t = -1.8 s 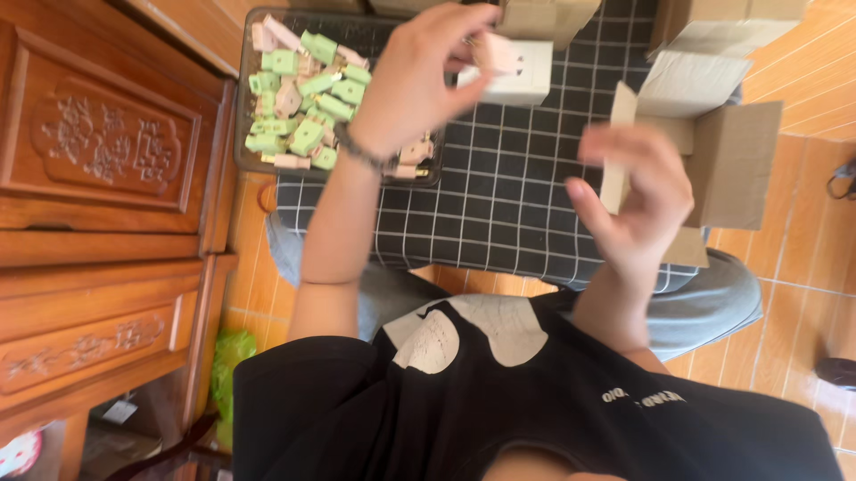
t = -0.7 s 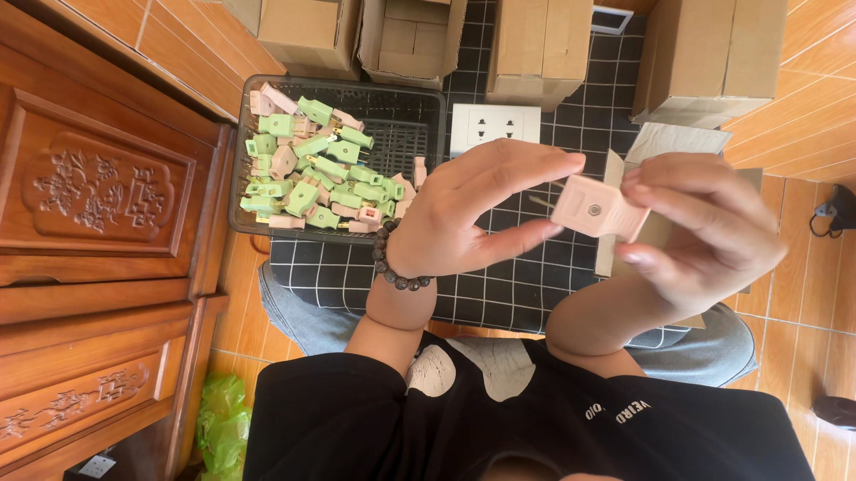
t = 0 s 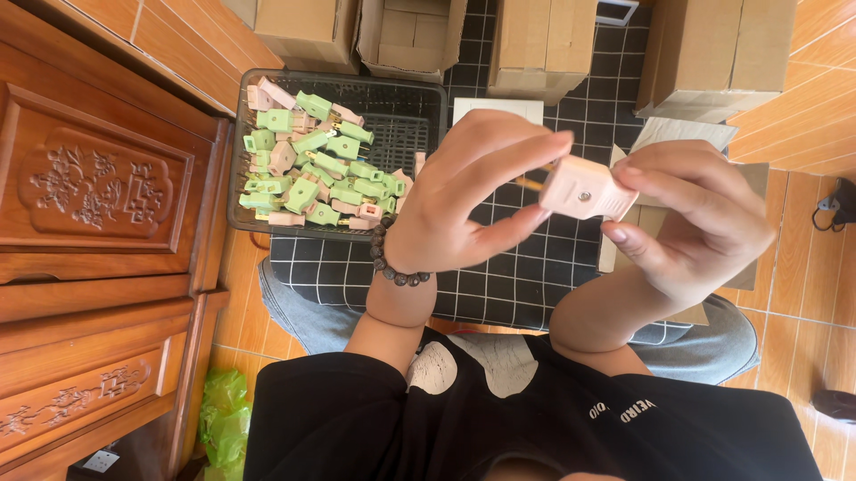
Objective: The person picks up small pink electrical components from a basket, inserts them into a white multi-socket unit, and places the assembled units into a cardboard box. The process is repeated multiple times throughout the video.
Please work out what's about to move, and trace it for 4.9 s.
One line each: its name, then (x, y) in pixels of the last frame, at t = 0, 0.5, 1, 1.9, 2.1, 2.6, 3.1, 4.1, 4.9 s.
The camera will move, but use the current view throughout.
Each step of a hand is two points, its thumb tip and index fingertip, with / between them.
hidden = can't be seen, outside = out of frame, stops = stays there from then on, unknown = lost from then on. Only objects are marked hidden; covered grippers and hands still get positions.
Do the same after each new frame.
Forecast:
pink two-pin plug: (586, 190) (584, 207) (581, 198) (583, 205) (574, 201) (571, 204) (580, 201) (563, 191) (569, 198)
left hand: (555, 195)/(563, 141) (574, 234)/(576, 168) (573, 210)/(585, 157) (555, 234)/(557, 178) (550, 204)/(563, 154) (545, 234)/(549, 182) (579, 236)/(583, 166) (573, 205)/(571, 150) (566, 209)/(577, 172)
right hand: (610, 227)/(629, 176) (598, 207)/(590, 160) (576, 240)/(631, 153) (606, 252)/(606, 177) (581, 237)/(615, 178) (593, 244)/(600, 168) (592, 236)/(609, 155) (598, 210)/(610, 156) (582, 221)/(613, 193)

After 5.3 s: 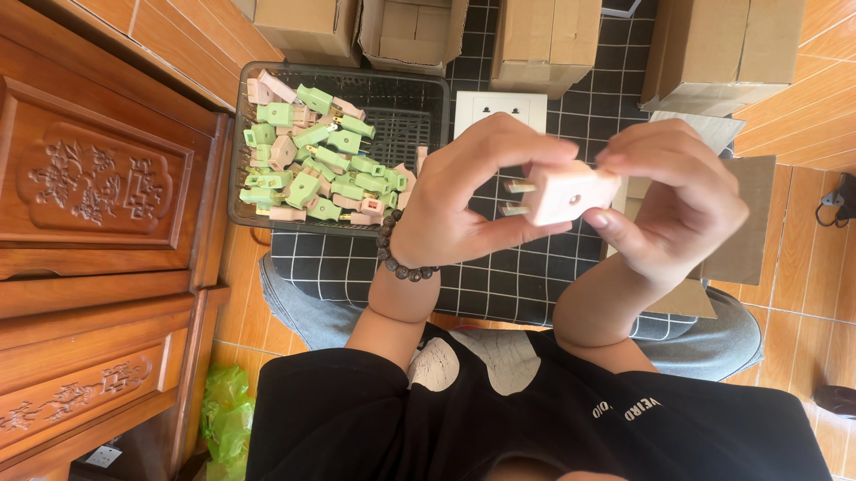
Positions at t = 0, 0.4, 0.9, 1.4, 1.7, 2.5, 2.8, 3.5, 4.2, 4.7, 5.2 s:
pink two-pin plug: (570, 192) (571, 205) (566, 192) (556, 201) (557, 207) (558, 202) (562, 197) (559, 201) (574, 170) (580, 173) (574, 179)
left hand: (572, 218)/(566, 145) (582, 212)/(581, 171) (555, 216)/(583, 158) (581, 232)/(580, 151) (571, 268)/(572, 178) (572, 230)/(569, 171) (557, 211)/(572, 156) (557, 249)/(540, 178) (538, 184)/(559, 193) (556, 186)/(572, 139) (565, 176)/(577, 126)
right hand: (592, 214)/(613, 172) (571, 186)/(572, 149) (572, 180)/(587, 146) (596, 227)/(601, 163) (599, 242)/(596, 179) (578, 220)/(591, 157) (576, 187)/(610, 114) (592, 234)/(592, 186) (600, 198)/(613, 147) (603, 201)/(635, 165) (585, 217)/(614, 187)

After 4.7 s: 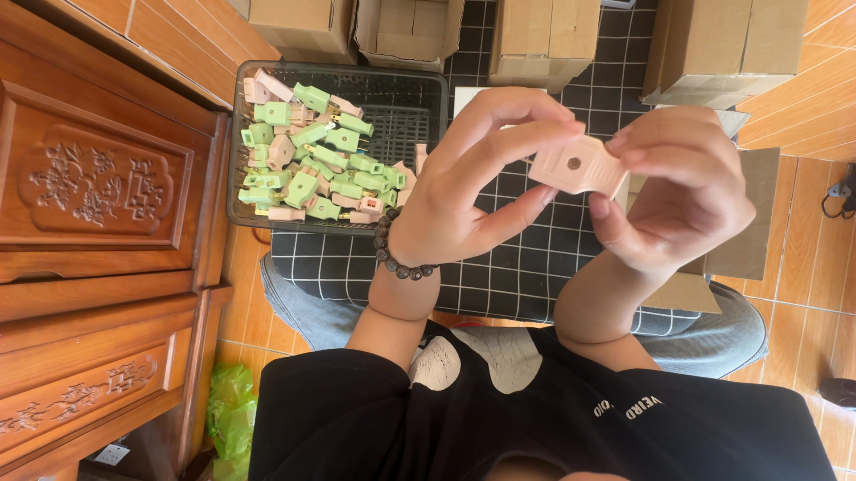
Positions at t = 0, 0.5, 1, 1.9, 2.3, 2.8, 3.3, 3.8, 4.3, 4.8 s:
pink two-pin plug: (576, 164) (571, 171) (571, 188) (575, 160) (570, 164) (575, 167) (576, 190) (558, 178) (525, 225) (506, 178)
white multi-socket unit: (471, 102) (471, 102) (471, 102) (471, 102) (471, 102) (471, 102) (471, 102) (471, 102) (471, 102) (528, 153)
left hand: (553, 179)/(567, 130) (562, 169)/(572, 116) (568, 195)/(562, 157) (563, 195)/(556, 105) (544, 162)/(551, 175) (556, 174)/(554, 149) (585, 194)/(586, 159) (587, 185)/(578, 128) (550, 247)/(526, 190) (524, 194)/(516, 150)
right hand: (601, 193)/(633, 156) (583, 209)/(612, 179) (568, 180)/(565, 132) (610, 193)/(617, 148) (591, 184)/(615, 164) (601, 172)/(620, 156) (597, 154)/(593, 110) (586, 213)/(603, 146) (506, 123)/(512, 83) (510, 140)/(514, 107)

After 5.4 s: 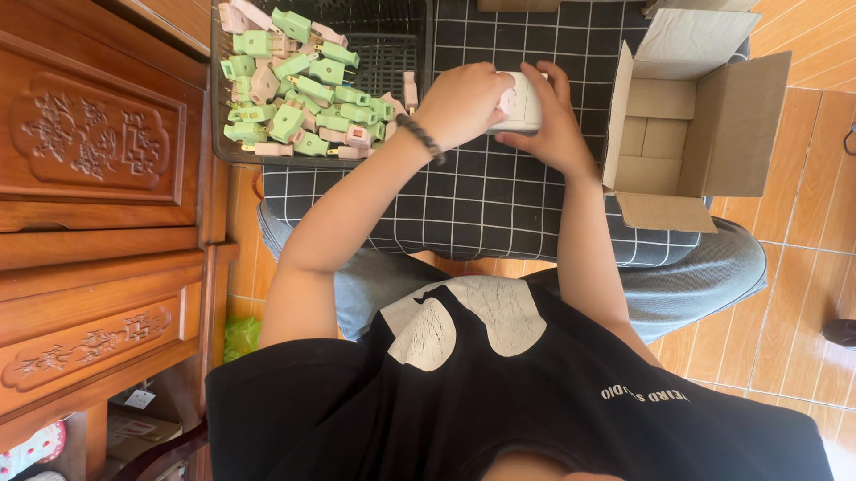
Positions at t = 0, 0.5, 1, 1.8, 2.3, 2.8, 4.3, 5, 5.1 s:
pink two-pin plug: (504, 102) (517, 97) (530, 92) (501, 96) (485, 98) (497, 84) (638, 100) (628, 115) (628, 115)
white multi-socket unit: (508, 103) (491, 97) (490, 109) (492, 114) (498, 115) (507, 117) (492, 126) stops
left hand: (504, 111)/(500, 99) (521, 96)/(529, 95) (517, 104)/(533, 64) (478, 95)/(496, 83) (476, 98)/(486, 83) (511, 107)/(486, 83) (500, 218)/(504, 215) (349, 84)/(362, 84) (389, 90)/(387, 103)
right hand: (499, 138)/(519, 67) (499, 131)/(523, 69) (492, 132)/(517, 74) (487, 133)/(513, 77) (468, 152)/(502, 98) (481, 172)/(501, 116) (636, 131)/(637, 106) (583, 251)/(572, 248) (568, 264)/(561, 259)

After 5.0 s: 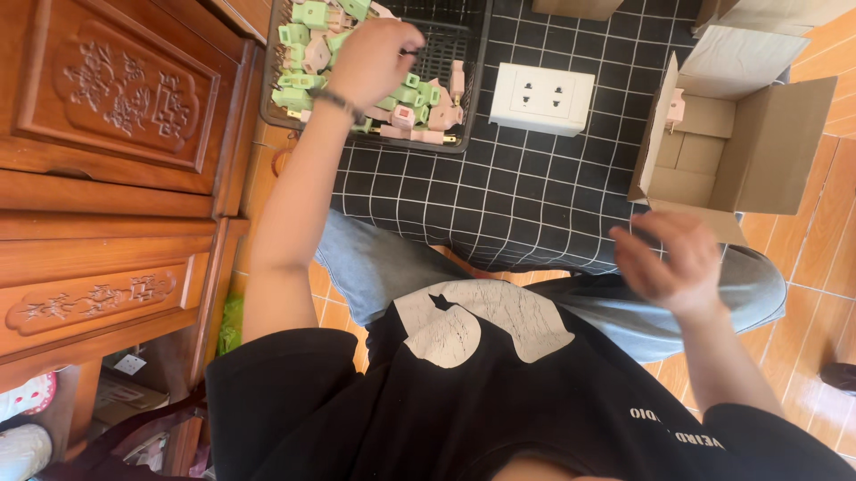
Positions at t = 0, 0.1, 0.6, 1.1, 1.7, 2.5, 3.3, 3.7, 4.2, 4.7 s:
pink two-pin plug: (456, 77) (456, 77) (454, 80) (472, 55) (578, 92) (662, 100) (651, 100) (680, 86) (680, 110) (681, 95)
left hand: (412, 48)/(423, 51) (447, 61)/(443, 73) (430, 64)/(465, 67) (458, 58)/(464, 52) (563, 117)/(569, 78) (643, 113)/(657, 72) (626, 125)/(640, 68) (665, 100)/(678, 42) (653, 115)/(680, 51) (656, 119)/(667, 49)
right hand: (627, 231)/(617, 227) (610, 243)/(604, 237) (583, 240)/(577, 236) (571, 220)/(567, 219) (569, 220)/(565, 220) (585, 177)/(598, 167) (502, 200)/(499, 189) (712, 122)/(771, 44) (682, 139)/(732, 80) (707, 124)/(712, 61)

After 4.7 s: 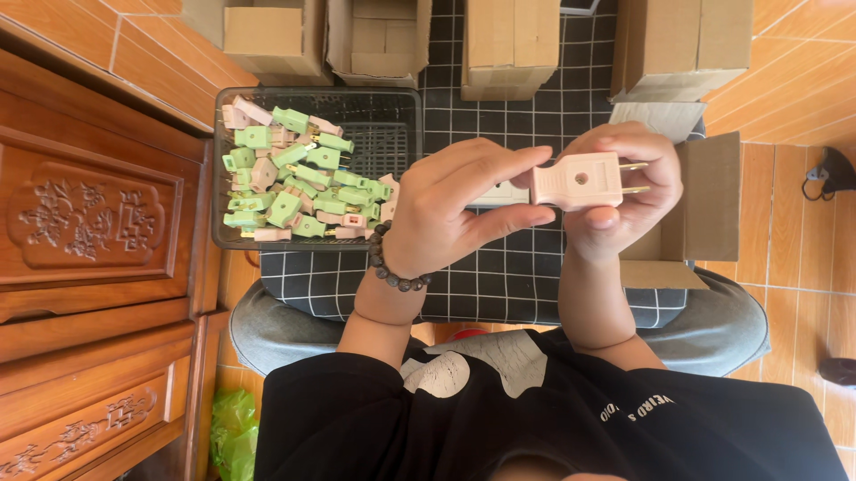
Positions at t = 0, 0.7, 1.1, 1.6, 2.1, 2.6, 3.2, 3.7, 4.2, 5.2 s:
pink two-pin plug: (579, 180) (565, 183) (569, 155) (577, 158) (592, 171) (582, 172) (589, 182) (588, 182) (616, 183) (615, 180)
left hand: (553, 219)/(543, 157) (535, 175)/(543, 120) (529, 171)/(537, 119) (540, 182)/(545, 127) (552, 184)/(565, 130) (541, 171)/(555, 117) (553, 179)/(569, 127) (551, 180)/(566, 127) (578, 189)/(584, 139) (583, 184)/(587, 131)
right hand: (600, 220)/(598, 148) (551, 217)/(598, 166) (580, 184)/(617, 125) (587, 181)/(622, 126) (596, 194)/(643, 151) (573, 199)/(635, 164) (581, 211)/(644, 176) (578, 210)/(639, 178) (624, 214)/(679, 177) (606, 220)/(670, 166)

